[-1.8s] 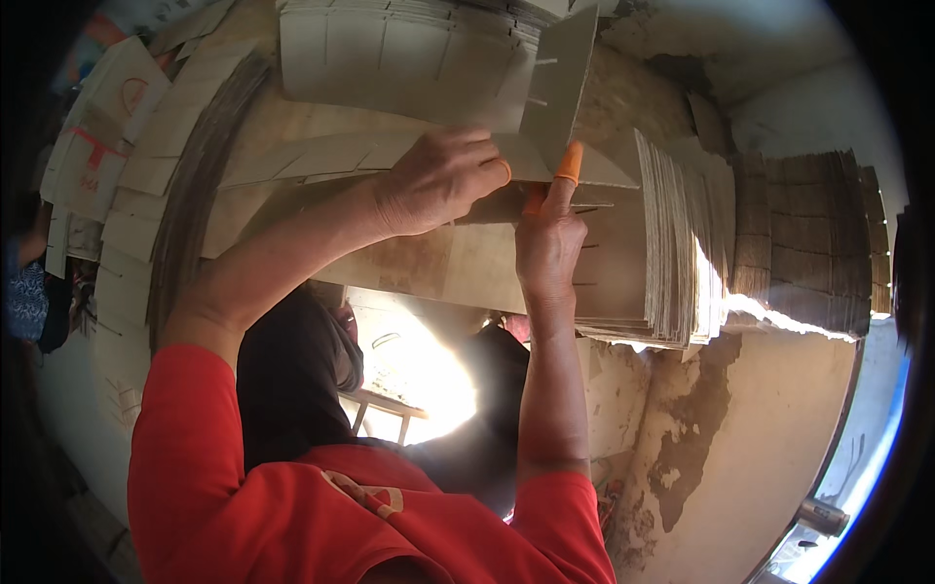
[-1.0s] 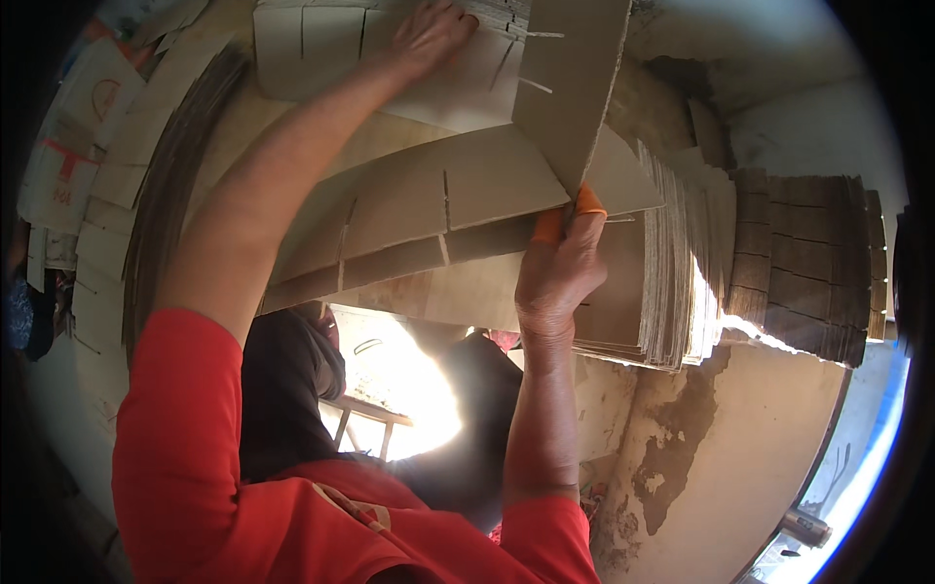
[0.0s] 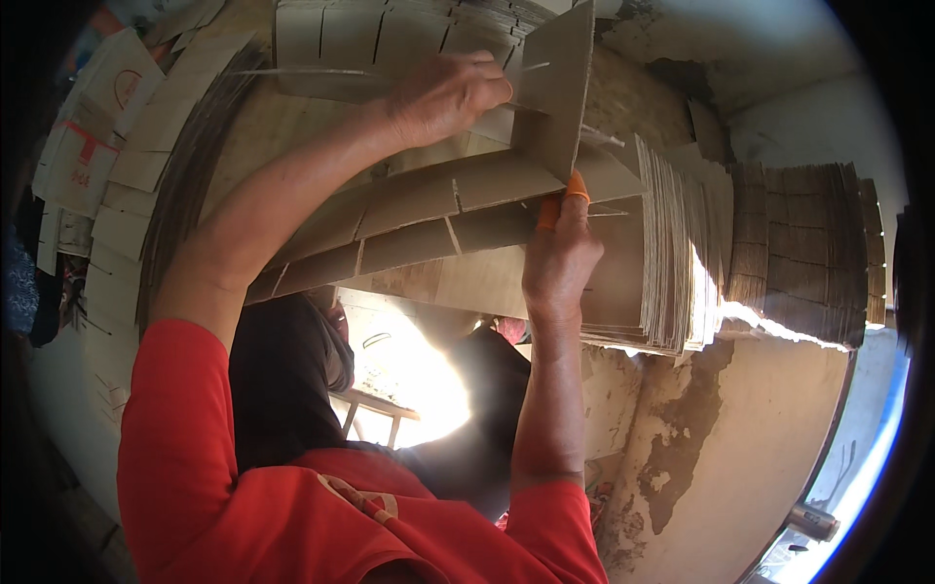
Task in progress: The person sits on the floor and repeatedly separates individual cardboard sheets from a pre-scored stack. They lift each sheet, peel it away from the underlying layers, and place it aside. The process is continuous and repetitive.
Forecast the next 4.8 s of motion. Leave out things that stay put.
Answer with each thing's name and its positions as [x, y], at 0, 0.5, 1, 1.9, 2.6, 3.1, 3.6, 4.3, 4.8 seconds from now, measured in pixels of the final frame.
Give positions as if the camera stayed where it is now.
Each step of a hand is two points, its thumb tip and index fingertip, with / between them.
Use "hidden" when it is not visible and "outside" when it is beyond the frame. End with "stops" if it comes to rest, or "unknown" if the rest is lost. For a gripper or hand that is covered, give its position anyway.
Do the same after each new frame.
interlocked cardboard divider grid: [467, 201] [470, 194] [476, 189] [467, 200] [458, 202] [440, 206] [411, 196] [407, 195] [403, 183]
long slotted cardboard strip: [424, 85] [443, 154] [442, 150] [436, 163] [428, 170] [417, 195] [409, 176] [394, 148] [394, 133]
long slotted cardboard strip: [394, 41] [394, 41] [403, 60] [384, 78] [397, 97] [401, 114] [389, 111] [378, 102] [381, 91]
short slotted cardboard sheet: hidden hidden hidden hidden hidden [605, 237] [605, 237] [606, 240] [693, 187]
left hand: [475, 97]/[490, 96] [503, 103]/[482, 67] [457, 45]/[472, 27] [455, 52]/[470, 53] [455, 67]/[465, 65] [463, 109]/[469, 95] [349, 172]/[351, 157] [337, 191]/[324, 185] [324, 185]/[333, 154]
right hand: [551, 206]/[575, 169] [551, 208]/[577, 179] [557, 212]/[580, 172] [560, 220]/[583, 177] [543, 219]/[560, 184] [539, 232]/[539, 221] [554, 223]/[550, 217] [637, 262]/[651, 260] [719, 256]/[764, 225]

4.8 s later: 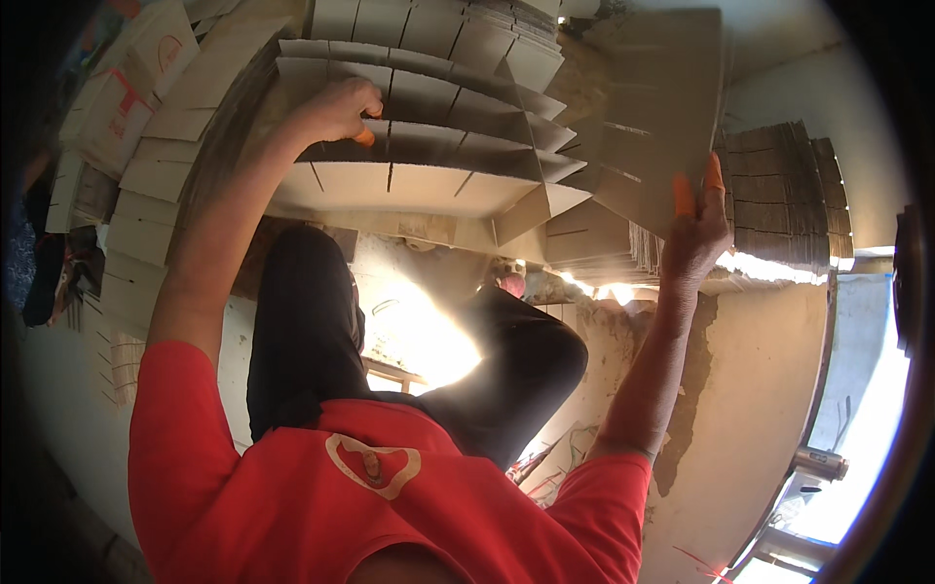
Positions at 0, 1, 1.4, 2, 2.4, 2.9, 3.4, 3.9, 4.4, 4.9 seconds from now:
interlocked cardboard divider grid: [427, 143] [402, 140] [402, 136] [406, 127] [406, 124] [409, 126] [417, 134] [423, 141] [433, 138] [416, 131]
long slotted cardboard strip: [416, 66] [394, 62] [392, 59] [393, 61] [391, 58] [395, 59] [406, 68] [413, 70] [425, 72] [406, 69]
short slotted cardboard sheet: [653, 124] [520, 105] [513, 99] [488, 104] [465, 109] [462, 115] [460, 120] [470, 154] [475, 140] [467, 132]
short slotted cardboard sheet: hidden hidden hidden hidden hidden hidden [593, 178] [595, 188] [598, 182] [601, 91]
left hand: [359, 143]/[367, 118] [387, 120]/[397, 98] [397, 115]/[403, 94] [402, 86]/[402, 82] [402, 84]/[403, 79] [404, 83]/[407, 77] [405, 90]/[408, 85] [462, 170]/[485, 110] [411, 161]/[415, 116] [362, 157]/[365, 153]
right hand: [681, 176]/[713, 152] [577, 136]/[595, 101] [565, 126]/[588, 90] [541, 123]/[538, 103] [506, 138]/[510, 133] [501, 146]/[498, 138] [490, 164]/[486, 161] [610, 204]/[629, 190] [623, 212]/[640, 205] [650, 140]/[682, 116]

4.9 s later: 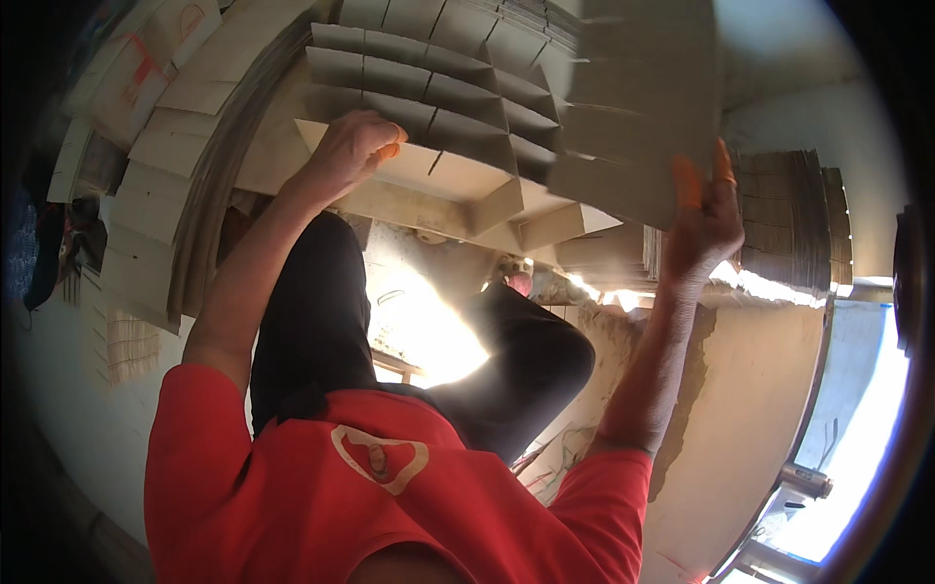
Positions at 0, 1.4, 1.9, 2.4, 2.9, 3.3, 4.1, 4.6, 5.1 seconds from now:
interlocked cardboard divider grid: [450, 124] [412, 99] [423, 113] [454, 123] [455, 133] [458, 129] [381, 98] [435, 177] [444, 176]
long slotted cardboard strip: [446, 91] [402, 79] [411, 78] [451, 89] [459, 95] [460, 93] hidden hidden hidden
long slotted cardboard strip: [446, 61] [398, 46] [403, 45] [451, 60] [461, 65] [459, 64] hidden hidden hidden
short slotted cardboard sheet: [643, 109] [464, 86] [443, 95] [439, 111] [439, 119] [442, 116] hidden hidden hidden
short slotted cardboard sheet: hidden hidden [617, 192] [617, 192] [618, 200] [624, 187] [408, 49] [374, 60] [362, 52]
left hand: [392, 145]/[396, 141] [403, 143]/[408, 136] [403, 141]/[408, 133] [402, 143]/[410, 126] [364, 131]/[368, 99] [356, 136]/[361, 103] [358, 131]/[360, 122] stops
right hand: [682, 160]/[712, 141] [511, 113]/[522, 74] [469, 116]/[466, 88] [555, 152]/[557, 130] [634, 222]/[652, 224] [664, 209]/[660, 227] [479, 68]/[518, 18] [434, 74]/[452, 30] [423, 75]/[439, 40]

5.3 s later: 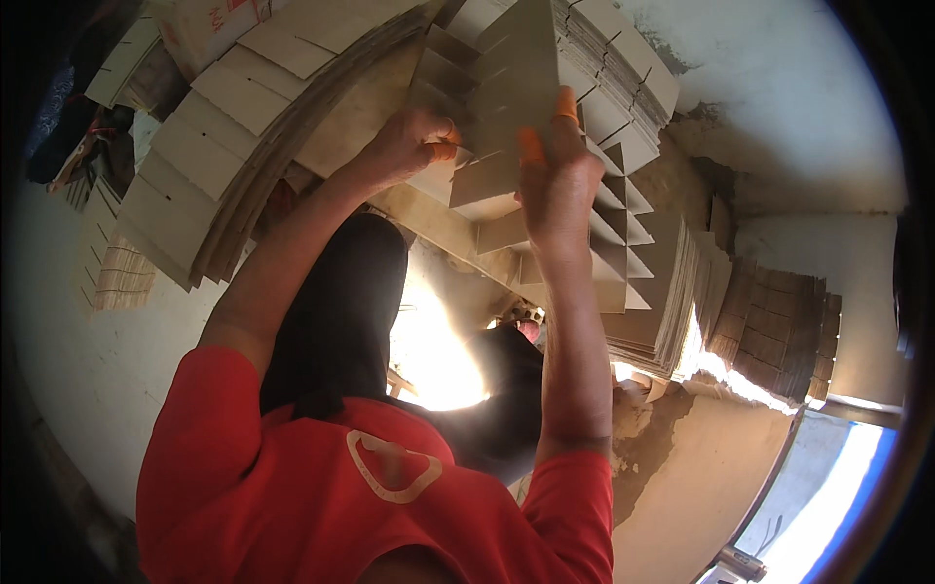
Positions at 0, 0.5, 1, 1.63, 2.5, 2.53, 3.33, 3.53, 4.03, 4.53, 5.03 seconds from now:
interlocked cardboard divider grid: [514, 222] [558, 170] [523, 157] [533, 177] [258, 62] [259, 58] hidden hidden hidden hidden hidden
short slotted cardboard sheet: [508, 105] [489, 109] [475, 126] hidden hidden hidden hidden hidden hidden hidden hidden
short slotted cardboard sheet: hidden [658, 276] [658, 276] [658, 276] [644, 244] [641, 239] [683, 245] [696, 216] [694, 197] stops
long slotted cardboard strip: hidden hidden hidden [562, 99] [562, 99] [562, 99] [562, 99] [562, 99] [554, 99] [548, 110] [540, 148]
left hand: [450, 154]/[454, 147] [456, 150]/[458, 142] [449, 157]/[466, 129] [480, 133]/[504, 124] [251, 88]/[249, 68] [257, 99]/[252, 85] [464, 152]/[473, 122] [548, 127]/[570, 99] [580, 95]/[598, 89] [583, 117]/[587, 118] [578, 164]/[581, 168]
right hand: [529, 135]/[551, 103] [499, 148]/[511, 117] [506, 167]/[544, 133] [547, 219]/[558, 180] [643, 293]/[677, 288] [644, 293]/[677, 288] [662, 267]/[698, 272] [679, 261]/[704, 263] [677, 253]/[709, 251] [681, 251]/[715, 249] [683, 244]/[713, 245]

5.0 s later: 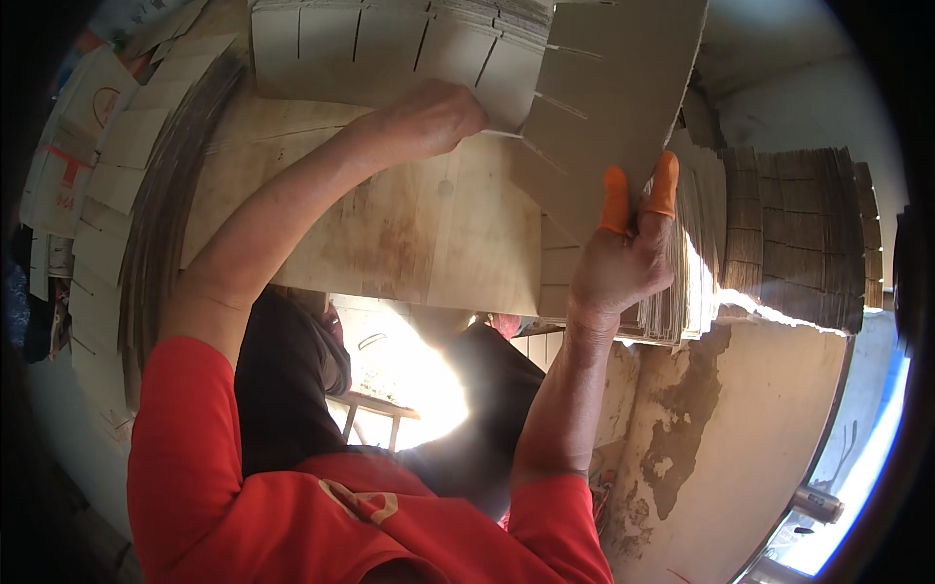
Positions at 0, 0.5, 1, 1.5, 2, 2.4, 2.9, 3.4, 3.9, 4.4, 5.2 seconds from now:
short slotted cardboard sheet: [606, 102] [588, 112] [604, 93] [595, 74] [592, 76] [590, 79] [586, 80] [585, 99] [549, 100] [554, 77] [544, 93]
long slotted cardboard strip: [394, 128] [400, 160] [432, 198] [432, 217] [428, 224] [428, 226] [430, 230] [430, 234] [420, 217] [424, 244] [417, 247]
long slotted cardboard strip: [394, 55] [394, 55] [394, 55] [394, 65] [385, 67] [388, 82] [393, 83] [393, 119] [417, 168] [419, 185] [414, 197]
long slotted cardboard strip: hidden hidden hidden hidden hidden hidden [385, 47] [385, 47] [385, 47] [383, 64] [369, 86]
left hand: [450, 123]/[456, 126] [490, 191]/[508, 185] [472, 71]/[472, 32] [431, 43]/[447, 31] [438, 45]/[448, 37] [442, 77]/[446, 72] [466, 86]/[473, 83] [497, 149]/[496, 148] [455, 67]/[460, 30] [432, 35]/[449, 21] [441, 77]/[448, 77]
right hand: [616, 175]/[667, 158] [587, 186]/[615, 161] [576, 202]/[596, 174] [581, 193]/[603, 166] [582, 196]/[611, 167] [583, 194]/[609, 169] [584, 201]/[609, 172] [557, 195]/[608, 158] [547, 193]/[572, 164] [551, 197]/[587, 160] [548, 194]/[586, 152]

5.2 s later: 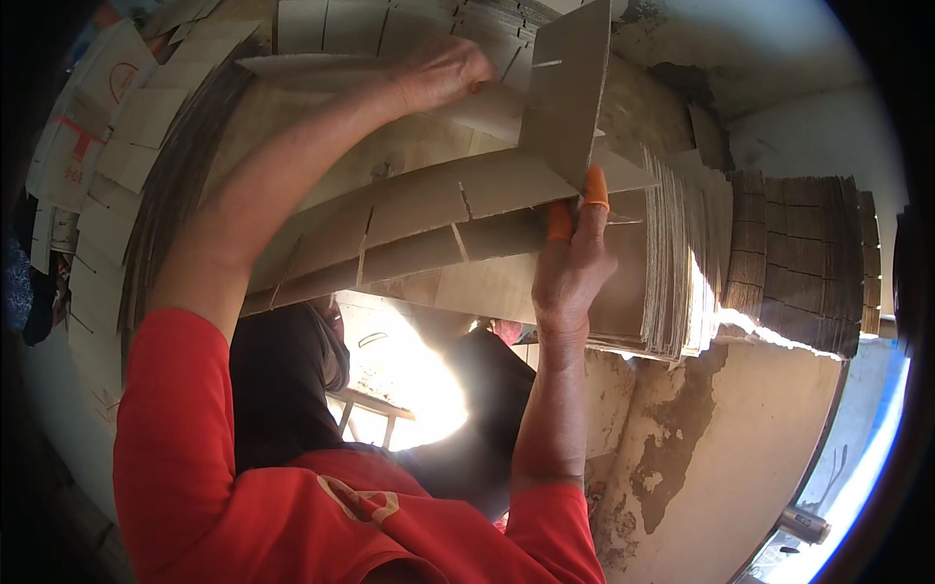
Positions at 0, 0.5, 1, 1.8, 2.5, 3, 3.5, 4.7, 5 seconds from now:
short slotted cardboard sheet: [565, 105] [557, 118] [561, 106] [566, 99] [561, 108] [546, 127] [537, 147] [523, 166] [530, 175]
long slotted cardboard strip: [431, 248] [428, 246] [427, 253] [430, 259] [430, 258] [422, 262] [418, 271] [407, 270] [404, 266]
long slotted cardboard strip: [434, 199] [431, 201] [429, 212] [432, 213] [432, 209] [422, 214] [416, 220] [409, 243] [407, 231]
long slotted cardboard strip: [402, 85] [417, 123] [436, 159] [429, 153] [432, 153] [419, 169] [417, 184] [406, 196] [409, 203]
long slotted cardboard strip: [402, 32] [402, 32] [402, 32] [397, 59] [400, 66] [402, 86] [405, 105] [385, 132] [397, 144]
left hand: [462, 81]/[469, 81] [497, 122]/[492, 120] [464, 52]/[476, 17] [451, 43]/[459, 37] [455, 55]/[468, 54] [466, 73]/[474, 71] [466, 93]/[461, 86] [463, 114]/[454, 94] [385, 171]/[386, 140]
right hand: [562, 205]/[603, 166] [550, 210]/[583, 174] [554, 210]/[583, 178] [558, 218]/[590, 174] [558, 215]/[594, 173] [552, 226]/[580, 180] [554, 235]/[568, 179] [546, 239]/[558, 179] [555, 227]/[551, 198]

